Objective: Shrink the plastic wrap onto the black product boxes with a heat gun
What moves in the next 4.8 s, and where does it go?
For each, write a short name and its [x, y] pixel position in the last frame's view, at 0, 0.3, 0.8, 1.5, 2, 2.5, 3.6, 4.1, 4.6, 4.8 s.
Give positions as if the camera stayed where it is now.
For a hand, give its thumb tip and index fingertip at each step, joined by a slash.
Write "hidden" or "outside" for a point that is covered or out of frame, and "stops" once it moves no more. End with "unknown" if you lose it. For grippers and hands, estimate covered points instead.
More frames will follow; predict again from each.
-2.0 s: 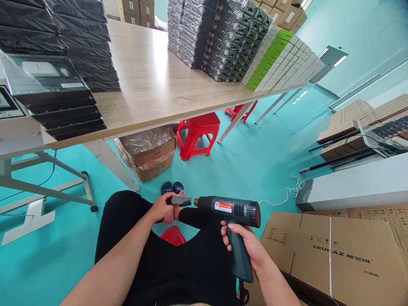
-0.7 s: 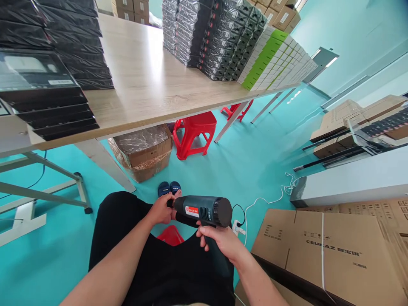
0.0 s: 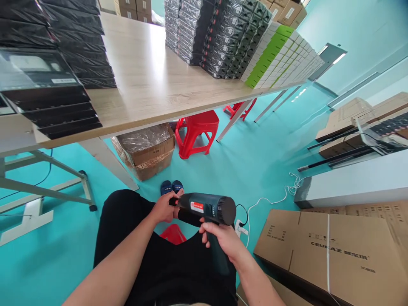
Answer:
dark teal heat gun: [208, 209] [203, 210] [223, 209] [203, 213] [219, 206] [216, 207] [210, 220] [215, 236] [216, 226] [220, 200]
black product box in plastic wrap: [174, 201] [169, 200] [177, 200] [169, 200] [177, 199] [173, 198] [165, 206] [164, 205] [160, 206] [162, 207]
left hand: [173, 207]/[179, 201] [174, 205]/[178, 199] [171, 203]/[176, 196] [174, 205]/[178, 198] [173, 202]/[176, 195] [170, 203]/[174, 194] [159, 197]/[163, 193] [157, 194]/[159, 193] [162, 188]/[173, 194] [164, 187]/[175, 193]
right hand: [205, 226]/[200, 225] [205, 225]/[201, 223] [218, 219]/[214, 219] [205, 227]/[200, 225] [214, 218]/[210, 218] [216, 219]/[212, 218] [209, 241]/[203, 238] [213, 254]/[206, 250] [221, 247]/[213, 244] [216, 214]/[210, 213]

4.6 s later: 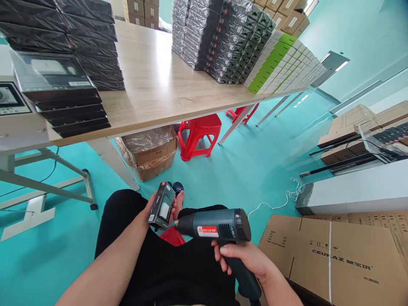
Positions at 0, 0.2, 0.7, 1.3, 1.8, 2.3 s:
dark teal heat gun: [218, 228] [222, 202] [200, 212] [227, 201] [214, 196] [218, 195]
right hand: [223, 249]/[214, 245] [218, 216]/[212, 214] [204, 232]/[199, 231] [225, 211]/[217, 211] [213, 208]/[205, 207] [213, 212]/[208, 212]

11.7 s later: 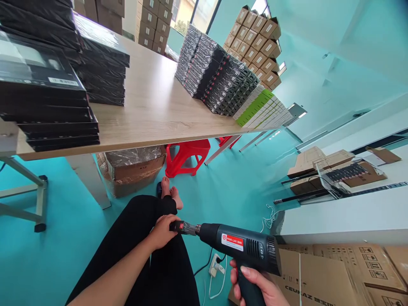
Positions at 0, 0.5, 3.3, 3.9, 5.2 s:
dark teal heat gun: [242, 247] [245, 244] [219, 246] [214, 236] [233, 237]
black product box in plastic wrap: [183, 228] [182, 225] hidden [171, 221] [171, 219]
right hand: [240, 264]/[232, 264] [243, 260]/[233, 260] [222, 265]/[212, 264] [215, 249]/[206, 246] [231, 250]/[220, 247]

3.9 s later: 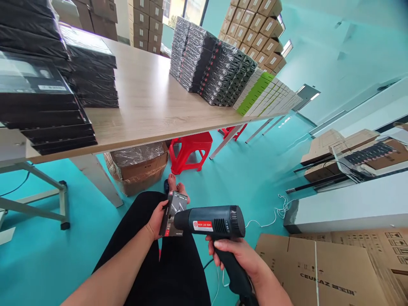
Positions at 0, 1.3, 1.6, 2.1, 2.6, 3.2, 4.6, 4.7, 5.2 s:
dark teal heat gun: [213, 223] [233, 224] [236, 224] [219, 216] [203, 240] [204, 236] [236, 236] [227, 241] [230, 235]
left hand: [170, 201]/[180, 206] [168, 198]/[178, 201] [173, 201]/[181, 206] [174, 202]/[181, 208] [173, 201]/[180, 206] [173, 201]/[179, 206] [169, 196]/[178, 198] stops
right hand: [214, 235]/[206, 233] [232, 236]/[222, 234] [236, 234]/[225, 232] [219, 233]/[210, 232] [206, 256]/[201, 256] [212, 255]/[206, 252] [232, 252]/[223, 249] [229, 259]/[220, 254] [223, 256]/[214, 251]

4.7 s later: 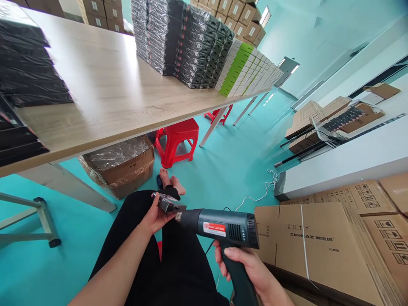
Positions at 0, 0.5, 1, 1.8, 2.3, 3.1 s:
dark teal heat gun: [223, 228] [225, 222] [232, 223] [222, 226] [227, 219] [236, 231]
left hand: [162, 194]/[172, 196] [164, 196]/[170, 196] [160, 195]/[169, 194] [161, 195]/[167, 195] [160, 195]/[167, 193] [164, 204]/[169, 198]
right hand: [226, 245]/[217, 242] [220, 244]/[211, 240] [229, 237]/[221, 234] [216, 242]/[209, 239] [219, 240]/[211, 234] [235, 249]/[224, 245]

